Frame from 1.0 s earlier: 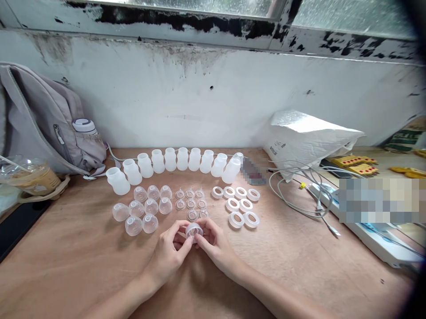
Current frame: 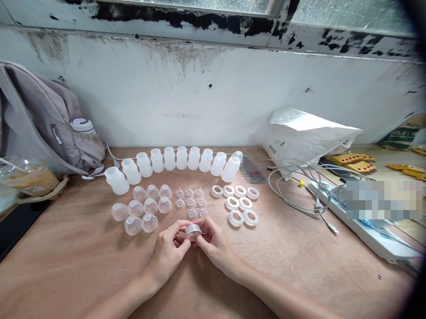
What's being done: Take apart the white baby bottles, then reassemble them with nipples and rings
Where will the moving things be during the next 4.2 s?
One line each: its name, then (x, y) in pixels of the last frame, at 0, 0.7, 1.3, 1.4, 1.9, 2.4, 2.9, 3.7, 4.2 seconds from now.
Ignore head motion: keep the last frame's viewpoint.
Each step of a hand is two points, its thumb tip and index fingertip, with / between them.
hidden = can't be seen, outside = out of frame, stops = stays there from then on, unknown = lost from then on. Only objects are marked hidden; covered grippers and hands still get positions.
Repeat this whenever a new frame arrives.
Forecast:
white bottle screw ring: (193, 230) (192, 230) (191, 230) (190, 228) (197, 233) (198, 233) (200, 241) (196, 234) (189, 230)
clear silicone nipple: (192, 237) (192, 236) (191, 235) (190, 232) (195, 237) (195, 236) (190, 238) (188, 232) (181, 228)
left hand: (190, 237)/(195, 228) (190, 236)/(193, 229) (189, 234)/(193, 228) (190, 232)/(191, 224) (195, 242)/(197, 236) (196, 244)/(199, 235) (197, 245)/(197, 232) (191, 235)/(194, 227) (183, 227)/(188, 225)
right hand: (195, 234)/(194, 231) (192, 233)/(194, 233) (191, 233)/(194, 232) (191, 231)/(194, 230) (197, 233)/(201, 231) (200, 234)/(202, 231) (190, 234)/(196, 229) (196, 229)/(193, 225) (213, 185)/(215, 170)

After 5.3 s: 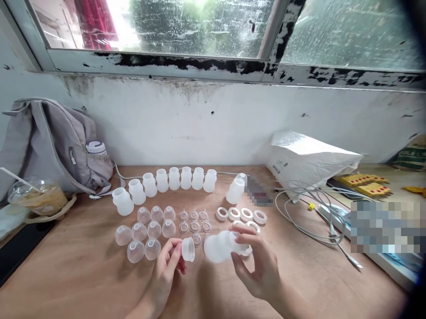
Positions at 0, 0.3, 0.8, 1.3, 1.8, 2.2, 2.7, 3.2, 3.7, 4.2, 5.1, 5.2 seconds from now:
white bottle screw ring: (188, 250) (190, 252) (189, 254) (190, 263) (189, 264) (189, 269) (190, 272) (194, 256) (193, 256) (190, 261) (201, 251) (209, 237)
clear silicone nipple: (179, 249) (180, 251) (178, 254) (181, 261) (180, 259) (178, 263) (177, 270) (187, 252) (186, 251) (184, 258) (196, 240) (205, 227)
white baby bottle body: (221, 247) (227, 267) (213, 270) (207, 270) (209, 273) (207, 276) (206, 276) (210, 264) (208, 263) (208, 269) (221, 282) (223, 268)
left hand: (182, 245)/(187, 249) (184, 247)/(187, 249) (181, 253)/(183, 248) (191, 261)/(188, 260) (191, 259)/(188, 260) (189, 258)/(180, 269) (189, 255)/(179, 278) (190, 261)/(191, 252) (188, 260)/(185, 241) (196, 270)/(194, 251) (187, 279)/(190, 241) (172, 262)/(177, 240)
right hand: (236, 255)/(236, 244) (234, 278)/(226, 260) (203, 293)/(209, 256) (204, 284)/(199, 252) (203, 294)/(201, 257) (201, 295)/(199, 260) (204, 285)/(198, 257) (205, 278)/(202, 249) (203, 274)/(202, 248) (201, 283)/(198, 250) (220, 258)/(199, 268) (222, 243)/(202, 254)

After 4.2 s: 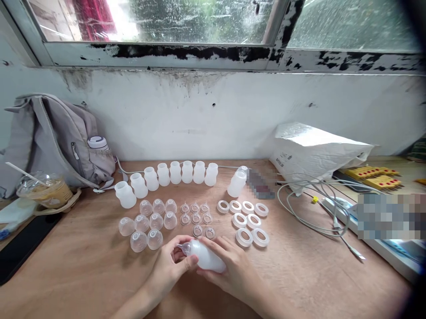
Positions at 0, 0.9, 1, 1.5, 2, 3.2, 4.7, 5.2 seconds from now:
white bottle screw ring: (191, 250) (201, 241) (209, 227) (203, 227) (194, 241) (192, 244) (202, 264) (198, 250)
clear silicone nipple: (184, 247) (197, 231) (205, 218) (197, 220) (185, 237) (185, 241) (205, 262) (200, 247)
white baby bottle body: (208, 258) (220, 270) (223, 257) (221, 248) (216, 250) (215, 249) (202, 270) (197, 259)
clear domed bottle cap: (154, 239) (154, 239) (154, 239) (162, 218) (181, 236) (184, 241) (204, 262) (199, 248)
left hand: (197, 258)/(194, 240) (187, 266)/(190, 231) (172, 251)/(178, 230) (162, 225)/(158, 214) (183, 239)/(180, 225) (186, 247)/(185, 232) (206, 287)/(202, 245) (201, 268)/(197, 240)
right hand: (201, 270)/(198, 240) (219, 247)/(199, 256) (222, 233)/(202, 244) (221, 247)/(208, 232) (212, 255)/(207, 238) (212, 262)/(208, 236) (197, 288)/(194, 250) (210, 261)/(203, 233)

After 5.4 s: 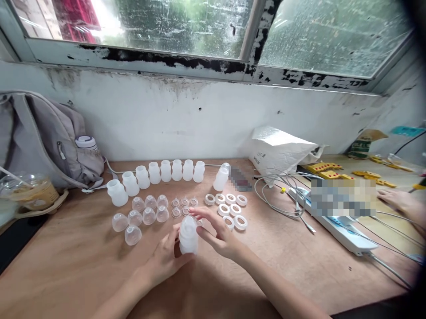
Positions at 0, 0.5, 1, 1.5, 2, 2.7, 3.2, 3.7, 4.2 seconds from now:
white bottle screw ring: (188, 232) (187, 227) (209, 181) (208, 171) (211, 170) (210, 171) (212, 167) stops
clear silicone nipple: (188, 224) (188, 221) (212, 175) hidden hidden hidden (214, 162) stops
white baby bottle body: (188, 242) (185, 240) (202, 194) (205, 180) (209, 176) stops
clear domed bottle cap: (188, 227) (187, 223) (211, 177) (210, 165) (213, 165) stops
white bottle screw ring: (224, 210) (224, 210) (224, 210) (224, 210) (224, 210) (224, 210) (224, 210) (224, 211) (213, 204)
clear silicone nipple: (187, 222) (187, 222) (187, 222) (187, 222) (187, 222) (187, 222) (187, 222) (188, 222) (191, 239)
left hand: (192, 253)/(188, 228) (186, 254)/(188, 235) (176, 239)/(182, 220) (171, 236)/(182, 226) (172, 237)/(183, 228) (172, 236)/(182, 230) (179, 232)/(185, 224) (190, 225)/(191, 222) (187, 237)/(190, 225)
right hand: (198, 229)/(189, 212) (185, 231)/(183, 216) (209, 176)/(209, 172) (206, 162)/(210, 161) (211, 161)/(214, 161) (210, 167)/(210, 164) (222, 201)/(219, 201) (222, 210)/(224, 207) (214, 210)/(215, 201)

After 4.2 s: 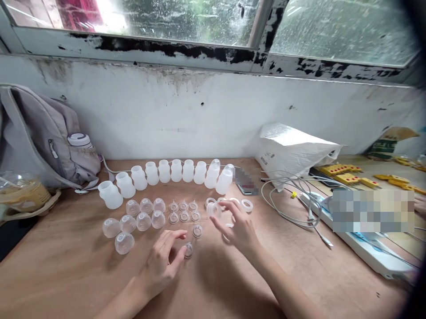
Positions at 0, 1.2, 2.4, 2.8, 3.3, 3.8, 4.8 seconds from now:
white bottle screw ring: (214, 211) (189, 250) (195, 248) (196, 253) (196, 246) (193, 254) (166, 240)
clear silicone nipple: (188, 250) (188, 249) (194, 247) (195, 251) (188, 239) (185, 249) (160, 236)
left hand: (183, 248)/(187, 235) (185, 246)/(187, 246) (185, 274)/(196, 237) (185, 272)/(196, 242) (185, 246)/(187, 238) (189, 252)/(190, 247) (163, 225)/(163, 245)
right hand: (215, 218)/(216, 208) (190, 260)/(183, 243) (199, 247)/(197, 236) (201, 251)/(197, 242) (192, 241)/(197, 240) (185, 247)/(194, 248) (200, 179)/(198, 178)

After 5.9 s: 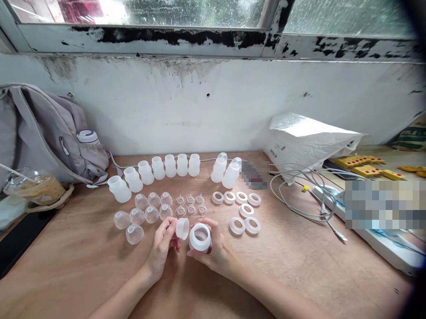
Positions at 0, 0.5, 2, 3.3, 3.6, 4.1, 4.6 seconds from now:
white bottle screw ring: (182, 229) (182, 229) (185, 228) (178, 225) (179, 228) (182, 229) (190, 211)
clear silicone nipple: (174, 226) (173, 225) (178, 225) (171, 225) (172, 227) (174, 229) (181, 209)
white baby bottle body: (200, 237) (199, 235) (200, 234) (201, 235) (202, 240) (205, 237) (212, 218)
left hand: (177, 222)/(180, 230) (180, 226)/(179, 226) (183, 228)/(176, 213) (179, 229)/(181, 217) (179, 234)/(182, 221) (184, 235)/(185, 220) (135, 236)/(138, 221)
right hand: (192, 253)/(200, 222) (196, 244)/(194, 222) (198, 240)/(194, 220) (202, 230)/(203, 231) (206, 224)/(202, 237) (209, 220)/(203, 234) (219, 208)/(213, 213)

